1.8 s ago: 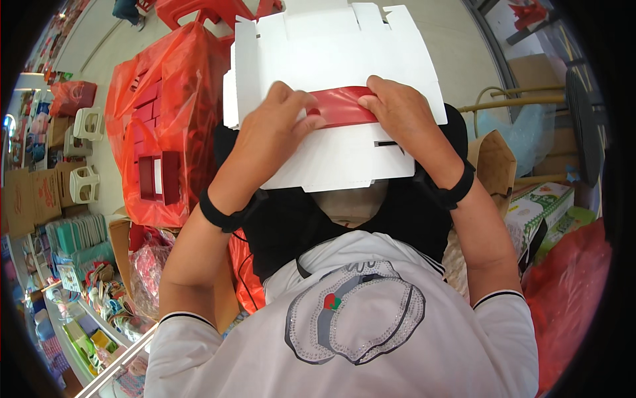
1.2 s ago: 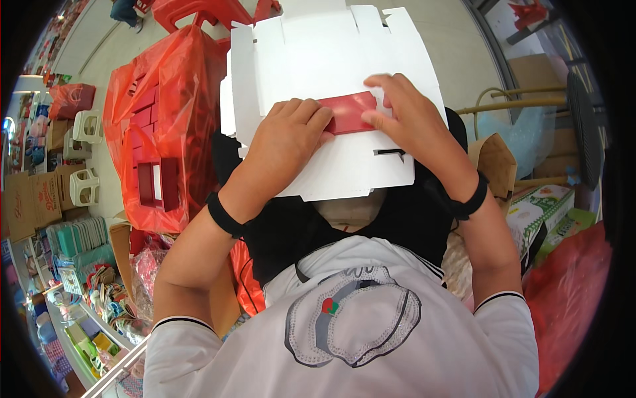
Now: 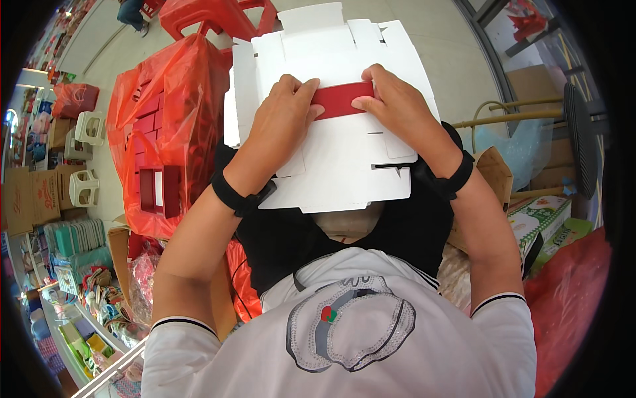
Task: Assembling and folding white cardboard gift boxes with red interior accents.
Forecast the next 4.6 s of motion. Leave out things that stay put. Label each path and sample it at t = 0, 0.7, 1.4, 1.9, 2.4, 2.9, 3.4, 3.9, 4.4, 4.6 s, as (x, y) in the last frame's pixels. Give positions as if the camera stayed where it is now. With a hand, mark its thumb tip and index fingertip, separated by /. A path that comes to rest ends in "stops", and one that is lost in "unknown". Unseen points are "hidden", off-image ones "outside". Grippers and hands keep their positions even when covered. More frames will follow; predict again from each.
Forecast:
red and white cardboard gift box: (328, 72) (326, 75) (317, 101) (316, 114) (313, 109) (313, 119) (309, 119) (312, 102) (315, 101) (316, 100)
left hand: (318, 107)/(318, 83) (318, 111)/(313, 86) (326, 192)/(338, 167) (272, 156)/(252, 122) (282, 144)/(274, 116) (255, 179)/(269, 129) (273, 171)/(275, 145) (288, 134)/(282, 133) (300, 138)/(290, 138) (301, 140)/(290, 139)
right hand: (354, 102)/(368, 87) (379, 98)/(389, 76) (395, 90)/(391, 94) (375, 105)/(381, 93) (376, 114)/(367, 96) (394, 147)/(367, 117) (358, 135)/(362, 134) (350, 128)/(366, 131) (349, 130)/(363, 131) (362, 133)/(362, 128)

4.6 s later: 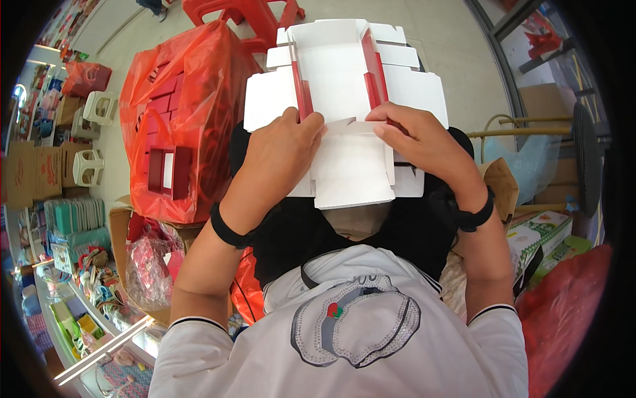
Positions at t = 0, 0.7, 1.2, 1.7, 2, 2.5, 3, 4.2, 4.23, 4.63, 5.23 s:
red and white cardboard gift box: (339, 95) (338, 94) (336, 94) (335, 92) (335, 92) (334, 92) (330, 79) (336, 82) (337, 81) (333, 74) (364, 140)
left hand: (321, 132)/(309, 130) (317, 133)/(309, 125) (303, 159)/(305, 147) (317, 141)/(319, 131) (325, 131)/(330, 123) (327, 132)/(330, 126) (295, 136)/(291, 125) (321, 145)/(324, 130) (319, 145)/(323, 131) (369, 130)/(353, 104) (304, 150)/(331, 120)
right hand: (381, 131)/(380, 127) (374, 127)/(378, 123) (374, 128)/(376, 123) (372, 130)/(374, 123) (376, 133)/(372, 121) (391, 155)/(371, 113) (373, 126)/(384, 118) (373, 142)/(377, 131) (372, 142)/(376, 131) (349, 173)/(348, 148) (412, 143)/(402, 116)

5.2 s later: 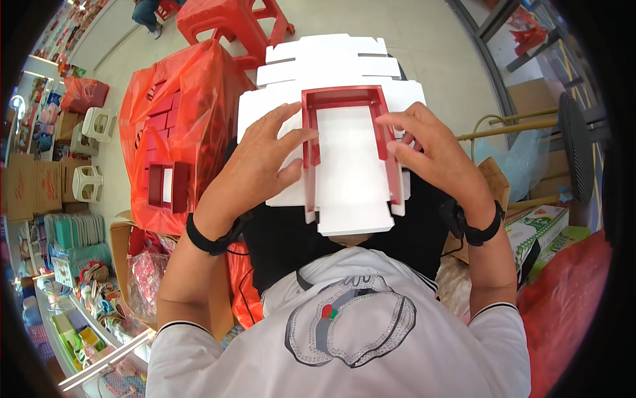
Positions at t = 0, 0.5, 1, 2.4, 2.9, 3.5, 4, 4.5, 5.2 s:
red and white cardboard gift box: (348, 149) (344, 156) (345, 159) (348, 134) (347, 127) (345, 123) (345, 122) (342, 119) (338, 114)
left hand: (293, 162)/(316, 133) (296, 172)/(312, 136) (291, 179)/(309, 142) (327, 157)/(323, 152) (340, 159)/(350, 142) (337, 150)/(335, 147) (294, 171)/(315, 152) (322, 161)/(324, 153) (322, 150)/(330, 138)
right hand: (393, 148)/(383, 123) (399, 175)/(383, 144) (401, 178)/(386, 150) (380, 142)/(389, 150) (375, 153)/(382, 153) (384, 165)/(378, 144) (374, 154)/(376, 149) (375, 154)/(377, 149) (382, 167)/(376, 136)

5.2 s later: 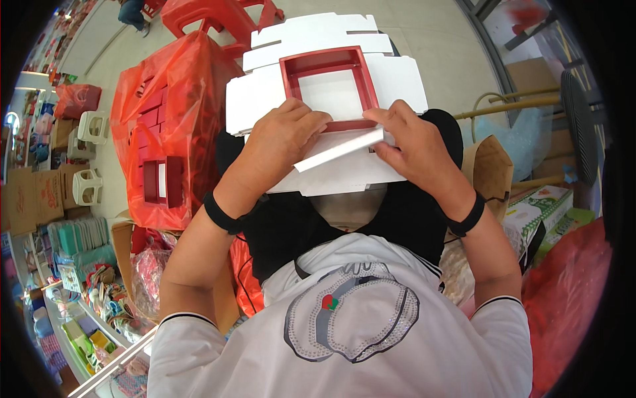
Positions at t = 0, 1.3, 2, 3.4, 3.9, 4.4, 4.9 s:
red and white cardboard gift box: (330, 95) (325, 86) (329, 86) (168, 124) (165, 137) stops
white cardboard box blank with red back: (320, 38) (320, 38) (320, 38) (320, 38) (320, 38) (320, 38) (299, 105)
left hand: (315, 132)/(323, 120) (310, 136)/(313, 115) (317, 129)/(316, 123) (187, 132)/(181, 137) (182, 152)/(162, 148) (160, 251)/(160, 253) (286, 200)/(272, 160)
right hand: (379, 147)/(371, 115) (354, 126)/(358, 108) (365, 128)/(371, 119) (348, 129)/(334, 110) (351, 130)/(338, 113) (350, 117)/(341, 103) (366, 186)/(366, 144)

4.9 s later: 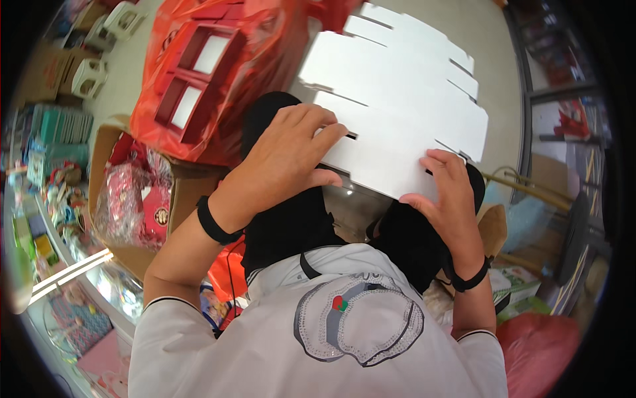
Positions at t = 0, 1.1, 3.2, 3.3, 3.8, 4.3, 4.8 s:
white cardboard box blank with red back: (396, 98) (394, 101) (398, 84) (399, 82) (399, 74) (398, 76) (395, 77)
left hand: (333, 176)/(345, 132) (346, 157)/(365, 139) (370, 127)/(383, 108) (371, 124)/(384, 107) (385, 102)/(380, 87) (382, 112)/(406, 96) (385, 116)/(411, 105)
right hand: (407, 199)/(427, 163) (423, 190)/(430, 172) (414, 146)/(425, 143) (416, 142)/(426, 142) (423, 118)/(436, 108) (437, 129)/(436, 114) (474, 142)/(476, 128)

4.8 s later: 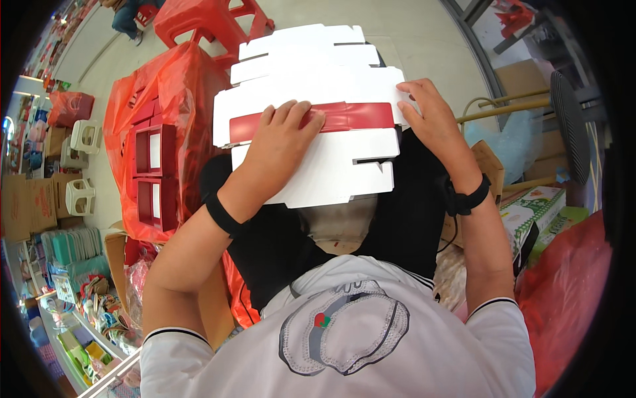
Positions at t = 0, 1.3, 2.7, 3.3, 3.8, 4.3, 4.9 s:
white cardboard box blank with red back: (310, 88) (325, 88) (290, 115) (284, 96) stops
left hand: (302, 133)/(318, 110) (285, 126)/(298, 121) (284, 192)/(298, 167) (283, 147)/(267, 151) (284, 144)/(266, 152) (284, 150)/(267, 143) (293, 160)/(290, 138)
right hand: (403, 102)/(400, 88) (432, 108)/(422, 92) (336, 187)/(325, 179) (333, 133)/(347, 130) (328, 128)/(344, 128) (329, 128)/(348, 125) (335, 145)/(327, 120)

